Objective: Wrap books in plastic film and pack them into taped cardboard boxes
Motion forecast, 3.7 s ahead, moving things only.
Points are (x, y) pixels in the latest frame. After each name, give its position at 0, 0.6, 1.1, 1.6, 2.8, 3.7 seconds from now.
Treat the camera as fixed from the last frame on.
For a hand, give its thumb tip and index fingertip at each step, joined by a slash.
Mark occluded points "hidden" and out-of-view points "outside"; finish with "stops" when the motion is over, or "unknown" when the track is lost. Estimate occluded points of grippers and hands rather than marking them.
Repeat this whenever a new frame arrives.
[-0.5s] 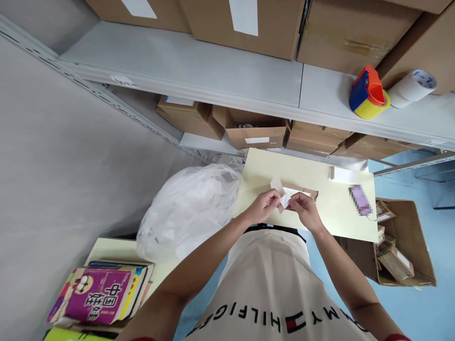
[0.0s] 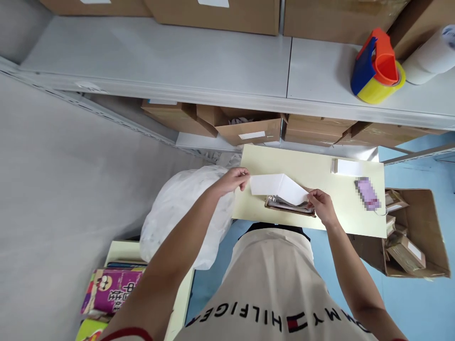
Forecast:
white adhesive label: (294, 191) (301, 190) (299, 197) (301, 201) (294, 197) (292, 197)
white label backing paper: (265, 184) (236, 147) (247, 157) stops
left hand: (252, 178)/(248, 181) (196, 129)/(203, 131) (288, 211)/(288, 214) (287, 200)/(283, 203) (277, 196)/(277, 202) (281, 213)/(284, 191)
right hand: (305, 193)/(308, 198) (307, 193)/(307, 198) (298, 208)/(297, 209) (316, 204)/(311, 205) (303, 202)/(302, 200) (295, 214)/(302, 196)

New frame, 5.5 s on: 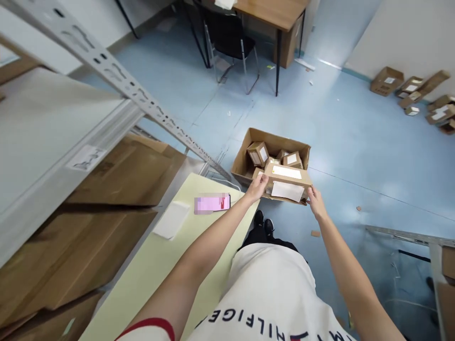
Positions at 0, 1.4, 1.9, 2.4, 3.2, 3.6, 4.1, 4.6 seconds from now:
left hand: (270, 175)/(271, 177) outside outside unknown
right hand: (307, 189)/(303, 186) outside outside outside outside outside outside outside

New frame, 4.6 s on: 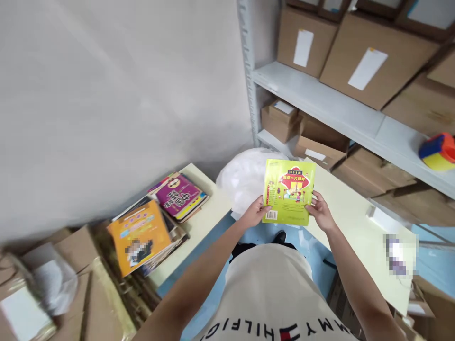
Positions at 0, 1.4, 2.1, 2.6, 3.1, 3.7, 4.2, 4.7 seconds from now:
green children's book: (288, 191) (316, 164) (331, 173) (334, 176) (333, 178) (334, 168) (335, 168) (337, 180)
left hand: (273, 207)/(274, 199) (293, 174)/(297, 175) (304, 177)/(301, 179) (307, 181)/(304, 183) (307, 182)/(305, 184) (310, 175)/(313, 180) (310, 172)/(307, 176) (312, 183)/(310, 183)
right hand: (306, 203)/(308, 193) (342, 153)/(336, 153) (359, 162)/(354, 163) (364, 165)/(357, 168) (364, 166)/(358, 166) (362, 156)/(361, 159) (361, 165)/(358, 163) (370, 174)/(368, 176)

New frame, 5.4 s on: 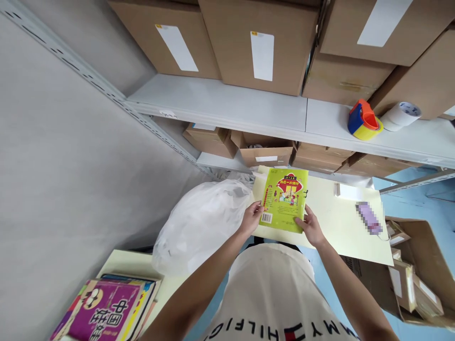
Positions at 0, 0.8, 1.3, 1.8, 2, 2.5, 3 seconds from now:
green children's book: (284, 199) (279, 200) (279, 194) (291, 194) (286, 192) (271, 185) (270, 185)
left hand: (267, 205)/(265, 202) (278, 184)/(270, 175) (261, 173)/(258, 167) (276, 203)/(276, 197) (272, 200)/(274, 193) (257, 193)/(259, 187) (256, 193)/(259, 188)
right hand: (296, 218)/(297, 201) (284, 225)/(280, 207) (295, 199)/(299, 187) (302, 200)/(301, 201) (296, 197)/(296, 199) (280, 193)/(281, 194) (280, 195)/(285, 191)

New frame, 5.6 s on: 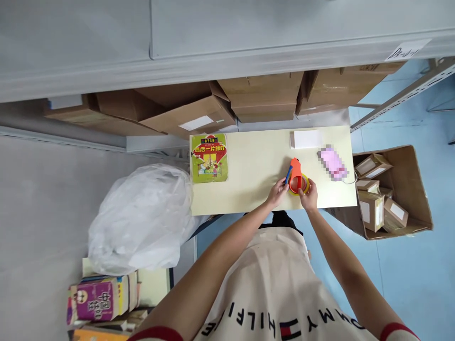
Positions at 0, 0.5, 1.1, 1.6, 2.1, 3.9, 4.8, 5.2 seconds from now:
translucent white plastic film sheet: hidden hidden hidden hidden (126, 257) (228, 189) (245, 192) (233, 196)
left hand: (290, 183)/(288, 177) (289, 185)/(290, 181) (242, 209)/(242, 202) (160, 239)/(153, 230) (120, 262)/(121, 254) (177, 186)/(177, 184) (236, 207)/(234, 191) (222, 198)/(215, 184)
right hand: (298, 187)/(307, 178) (299, 188)/(309, 179) (288, 190)/(295, 174) (192, 213)/(191, 208) (153, 240)/(151, 234) unknown

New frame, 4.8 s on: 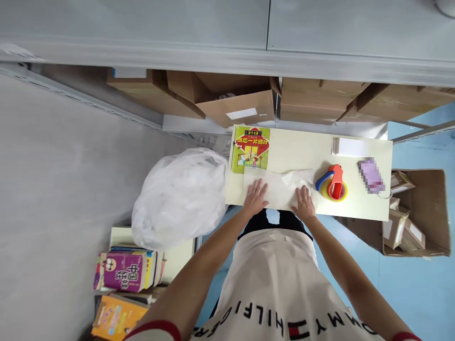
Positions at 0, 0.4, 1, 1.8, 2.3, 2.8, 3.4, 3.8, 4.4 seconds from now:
green children's book: (251, 150) (251, 150) (249, 138) (296, 189) (295, 188) (298, 187) (269, 183) (262, 187) (262, 187)
translucent white plastic film sheet: (279, 189) (271, 190) (271, 190) (271, 190) (271, 190) (270, 192) (266, 191) (261, 192) (261, 193)
left hand: (268, 201)/(268, 185) (257, 190)/(252, 175) (236, 156)/(236, 149) (279, 202)/(282, 186) (280, 204)/(282, 188) (286, 201)/(286, 190) (263, 196)/(262, 191) (253, 205)/(249, 193) (252, 205)/(247, 207)
right hand: (293, 205)/(296, 189) (283, 190)/(283, 180) (256, 152)/(260, 144) (308, 201)/(309, 194) unknown

